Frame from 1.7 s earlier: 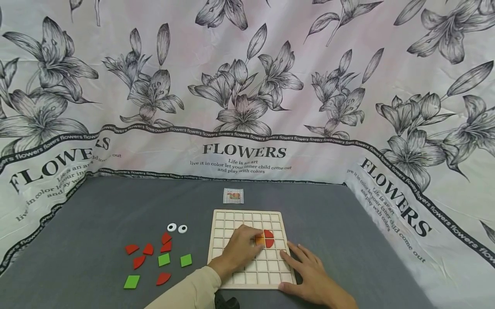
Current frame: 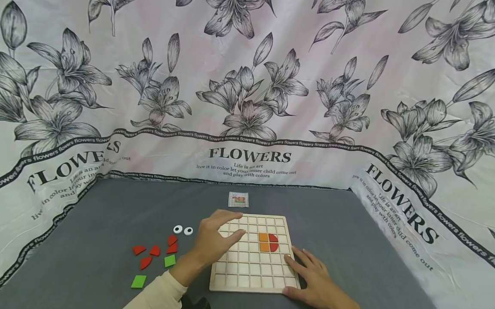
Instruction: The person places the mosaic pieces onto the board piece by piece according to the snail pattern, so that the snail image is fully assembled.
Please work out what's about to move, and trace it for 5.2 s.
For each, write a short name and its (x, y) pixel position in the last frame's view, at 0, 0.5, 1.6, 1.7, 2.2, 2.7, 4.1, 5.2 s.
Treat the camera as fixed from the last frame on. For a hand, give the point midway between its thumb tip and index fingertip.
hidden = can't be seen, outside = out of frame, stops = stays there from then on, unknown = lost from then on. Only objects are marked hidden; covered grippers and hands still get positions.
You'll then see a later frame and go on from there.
red quarter-circle tile: (139, 250) (139, 250) (139, 250) (139, 250) (140, 247) (140, 249) (176, 222) (240, 222)
left hand: (248, 223) (214, 221) (141, 231) (141, 234) (147, 243) (150, 247) (185, 222) (248, 221)

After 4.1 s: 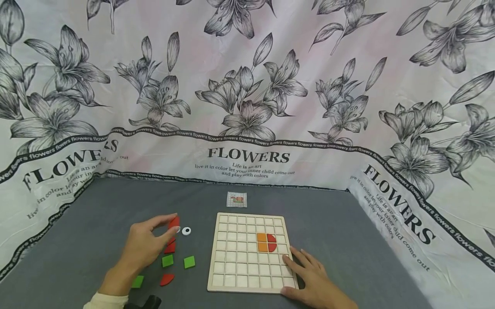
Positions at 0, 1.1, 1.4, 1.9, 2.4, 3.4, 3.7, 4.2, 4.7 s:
red quarter-circle tile: (174, 222) (239, 222) (246, 226) (251, 232) (252, 236) stops
left hand: (183, 222) (247, 221) (253, 225) (258, 231) (260, 234) (257, 236) (255, 232) (248, 223) (218, 224)

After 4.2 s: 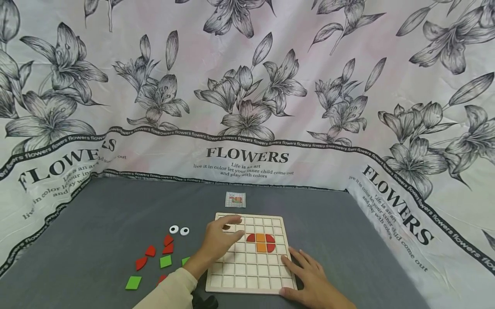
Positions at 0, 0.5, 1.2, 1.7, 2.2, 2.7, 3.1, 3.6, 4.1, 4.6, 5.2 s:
red quarter-circle tile: (141, 264) (141, 264) hidden hidden (140, 261) (137, 261) (142, 256) (142, 257) (145, 249) (170, 242) (207, 236)
left hand: (247, 223) (217, 225) (163, 232) (152, 244) (149, 251) (150, 251) (153, 249) (152, 250) (154, 244) (179, 238) (214, 233)

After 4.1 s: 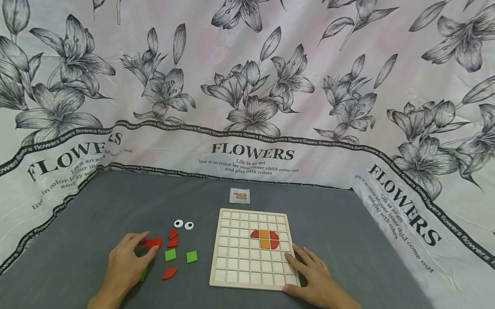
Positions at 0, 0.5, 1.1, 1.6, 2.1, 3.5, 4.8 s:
red quarter-circle tile: (151, 243) (175, 236) (212, 231) (238, 231) (252, 234) (255, 242) (255, 243)
left hand: (160, 238) (184, 233) (219, 229) (245, 228) (259, 231) (263, 238) (256, 229)

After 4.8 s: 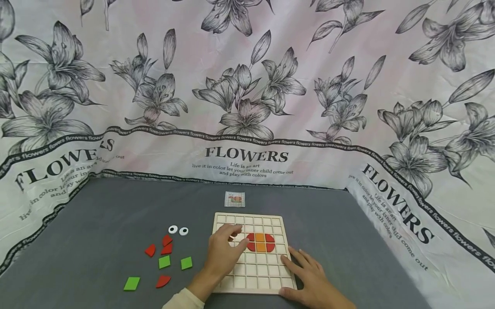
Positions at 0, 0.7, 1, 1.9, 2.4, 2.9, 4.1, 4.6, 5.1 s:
red quarter-circle tile: (163, 281) (163, 281) (163, 281) (163, 281) (163, 281) (166, 279) (170, 274) (171, 274) (173, 277)
left hand: (250, 232) (217, 232) (201, 238) (173, 263) (172, 272) (180, 274) stops

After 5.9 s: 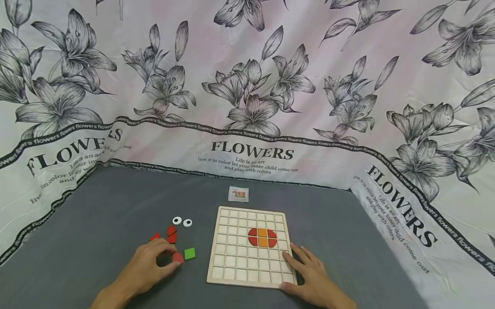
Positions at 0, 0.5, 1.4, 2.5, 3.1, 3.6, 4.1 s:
red quarter-circle tile: (178, 257) (191, 244) (242, 234) (275, 251) (275, 254) stops
left hand: (185, 257) (196, 245) (247, 234) (279, 249) (279, 252) (278, 250) (278, 246)

